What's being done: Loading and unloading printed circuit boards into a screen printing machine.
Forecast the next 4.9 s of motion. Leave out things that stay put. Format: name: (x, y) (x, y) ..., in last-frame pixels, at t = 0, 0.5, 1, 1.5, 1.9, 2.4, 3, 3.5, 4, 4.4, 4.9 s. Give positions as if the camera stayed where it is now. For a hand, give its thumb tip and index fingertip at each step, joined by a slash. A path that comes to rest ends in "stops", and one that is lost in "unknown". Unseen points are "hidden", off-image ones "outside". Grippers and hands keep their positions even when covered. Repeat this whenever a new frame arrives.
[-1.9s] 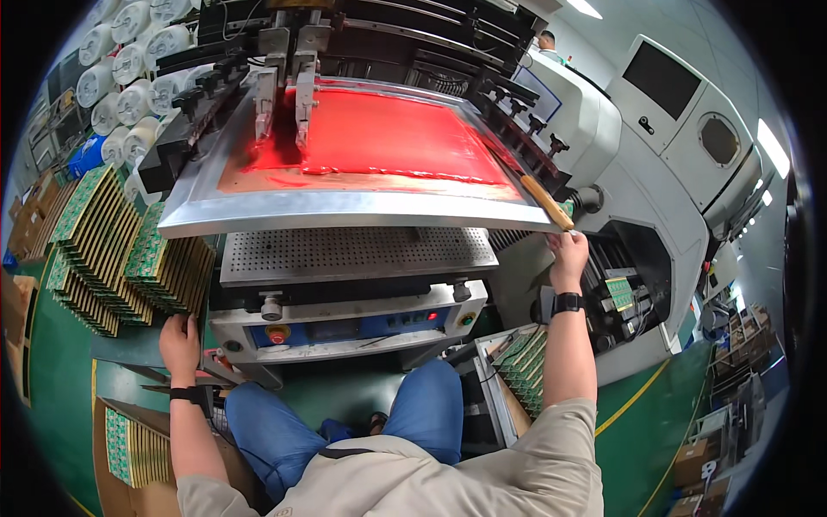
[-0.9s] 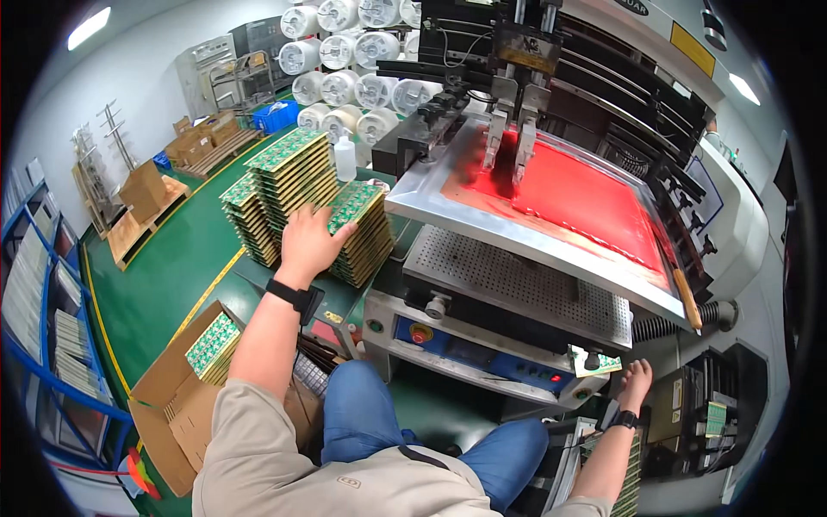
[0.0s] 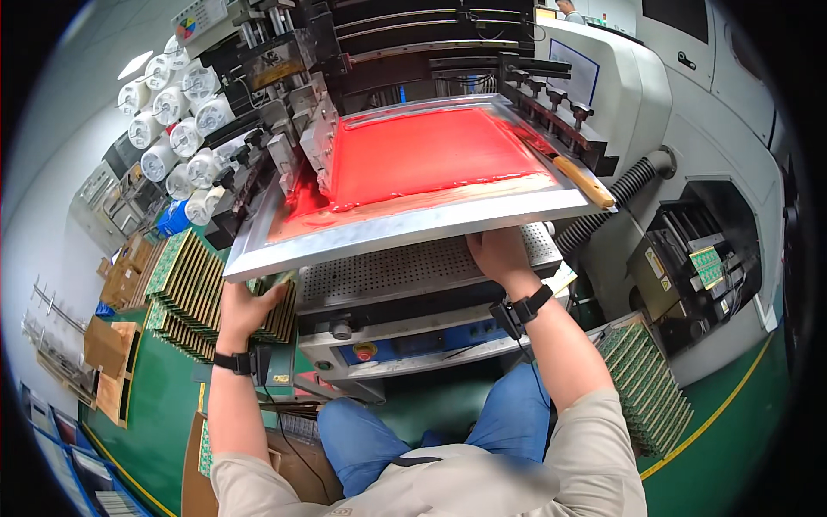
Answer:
left hand: (281, 283)/(263, 256) (295, 197)/(303, 188) unknown
right hand: (471, 229)/(476, 213) (469, 230)/(476, 216) (467, 233)/(471, 216) (467, 234)/(470, 216) (466, 234)/(470, 217) (466, 235)/(470, 219) (467, 234)/(471, 217) (470, 231)/(476, 214) (469, 373)/(468, 355) (531, 341)/(545, 322) (529, 354)/(532, 348)

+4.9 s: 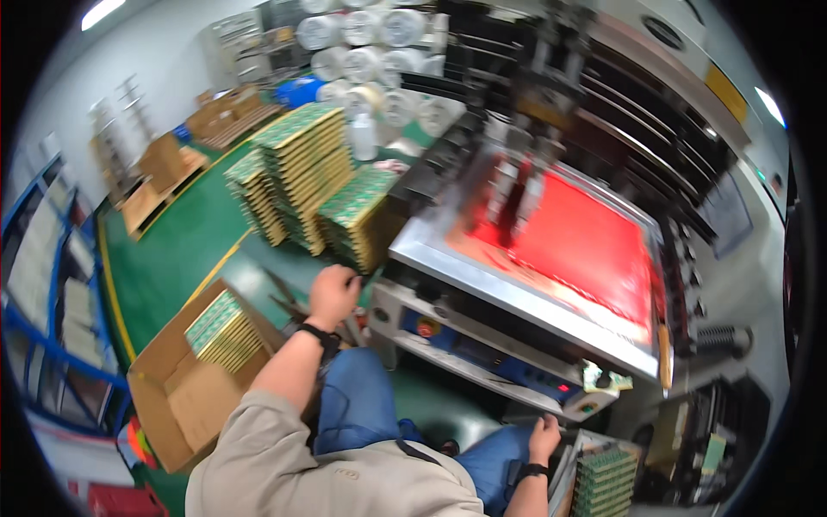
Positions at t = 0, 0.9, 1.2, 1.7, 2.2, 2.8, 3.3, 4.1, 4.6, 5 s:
left hand: (357, 279)/(352, 279) (361, 280)/(356, 280) (361, 278)/(356, 278) (364, 279)/(353, 275) (372, 272)/(346, 257) (367, 275)/(345, 262) (376, 268)/(351, 252) (367, 266)/(345, 255) stops
right hand: (542, 420)/(547, 416) (536, 415)/(538, 416) (532, 416)/(534, 417) (533, 417)/(535, 419) (532, 416)/(534, 417) (535, 418)/(537, 420) (534, 416)/(536, 418) (527, 419)/(531, 419) stops

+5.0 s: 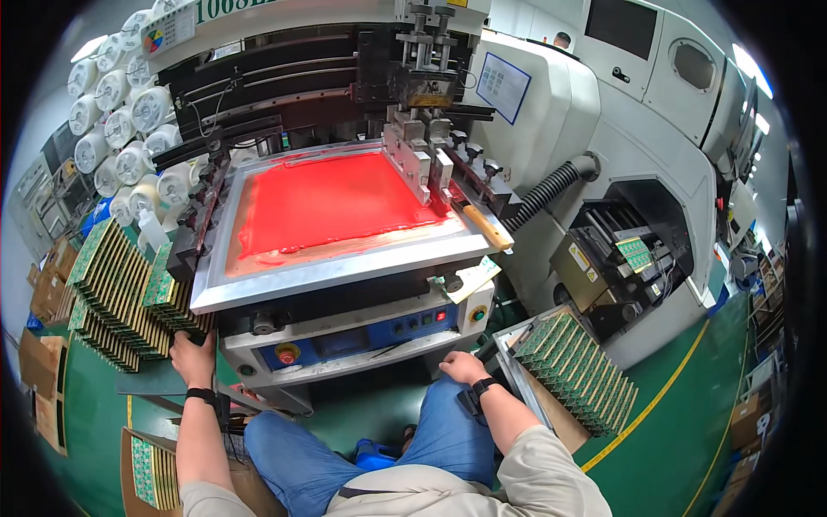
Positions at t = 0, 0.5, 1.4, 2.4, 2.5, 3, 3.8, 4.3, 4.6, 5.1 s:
green printed circuit board: (470, 280) (470, 280) (470, 280) (470, 280) (470, 280) (470, 280) (470, 280) (446, 298) stops
green printed circuit board: (162, 275) (162, 275) hidden (193, 291) (195, 289) (172, 295) (178, 339) (179, 336) stops
left hand: (208, 336)/(186, 337) (215, 338)/(194, 340) (227, 339)/(208, 339) (201, 307)/(177, 303) (204, 304)/(180, 302) (189, 308)/(164, 304) (214, 344)/(176, 346) stops
right hand: (442, 365)/(447, 363) (440, 363)/(444, 362) (439, 364)/(444, 363) (436, 356)/(440, 355) (440, 357)/(444, 356) (435, 360)/(439, 358) (439, 346)/(439, 343) (453, 310)/(448, 310) stops

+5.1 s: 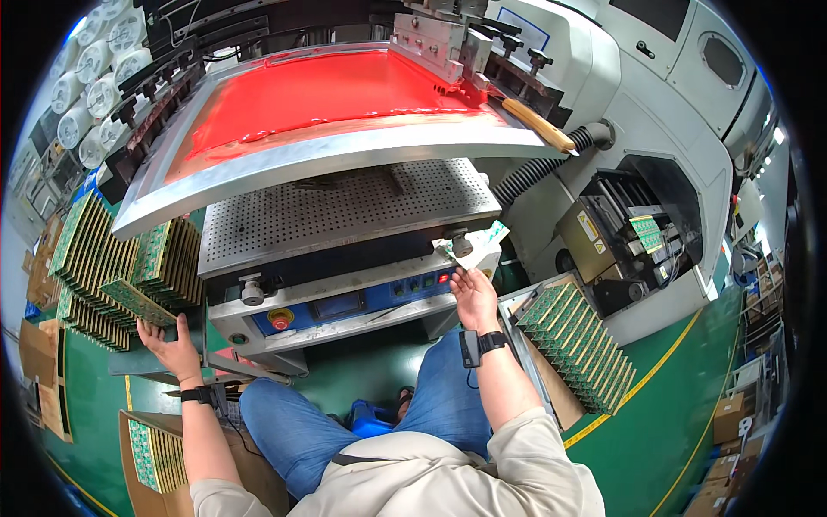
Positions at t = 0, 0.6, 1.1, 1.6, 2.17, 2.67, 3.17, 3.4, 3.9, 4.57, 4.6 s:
green printed circuit board: (474, 247) (516, 253) (571, 305) stops
green printed circuit board: (343, 170) (343, 170) (343, 170) (343, 170) (343, 170) (343, 170) (343, 170) (365, 177) hidden hidden hidden
right hand: (472, 269)/(466, 266) (506, 290)/(499, 283) (558, 336)/(553, 330) (554, 335)/(550, 330) (551, 337)/(547, 332) (522, 347)/(517, 343) (434, 227)/(435, 215) (411, 168)/(416, 155) (408, 153)/(412, 134) (493, 153)/(493, 142) (517, 151)/(516, 144)

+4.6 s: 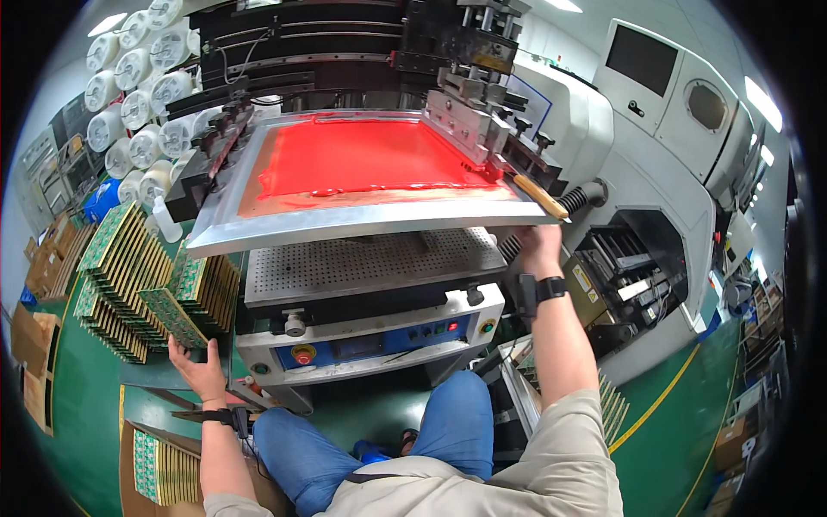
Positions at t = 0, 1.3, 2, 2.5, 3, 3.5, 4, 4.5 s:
green printed circuit board: (173, 317) (323, 260) hidden hidden hidden hidden hidden hidden
left hand: (214, 338)/(174, 331) (286, 303)/(283, 252) (333, 226)/(329, 186) (328, 216)/(326, 179) (316, 226)/(314, 190) (315, 217)/(311, 184) (261, 264)/(255, 247) (193, 338)/(191, 333)
right hand: (532, 215)/(531, 208) (476, 245)/(477, 233) (425, 244)/(436, 225) (424, 245)/(434, 223) (423, 245)/(434, 224) (423, 245)/(434, 225) (448, 326)/(450, 305) (478, 338)/(493, 329)

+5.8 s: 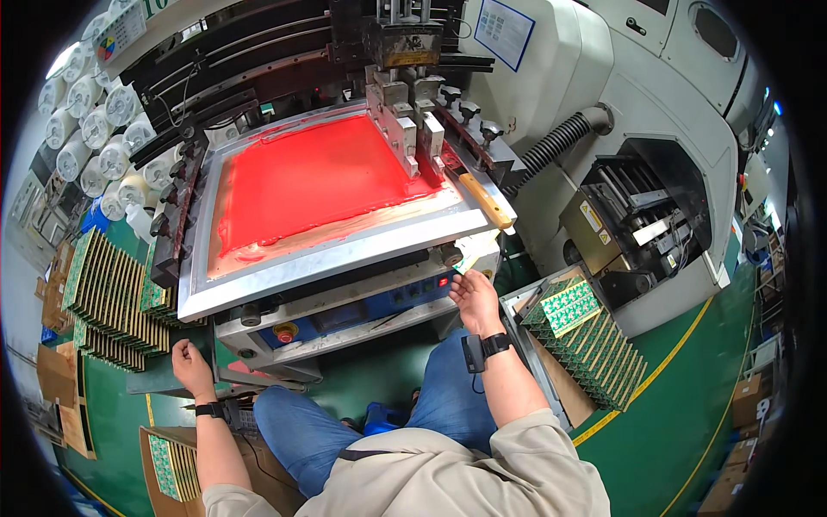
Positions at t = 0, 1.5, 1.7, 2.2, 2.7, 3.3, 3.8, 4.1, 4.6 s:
green printed circuit board: (476, 253) (645, 226) (643, 227) (649, 222) (650, 220) (653, 211) hidden hidden hidden
right hand: (469, 272)/(464, 271) (639, 248)/(633, 243) (637, 250)/(632, 246) (649, 241)/(642, 237) (652, 240)/(644, 236) (572, 267)/(562, 264) (461, 298)/(453, 303) (473, 297)/(461, 297) (473, 300)/(461, 299)

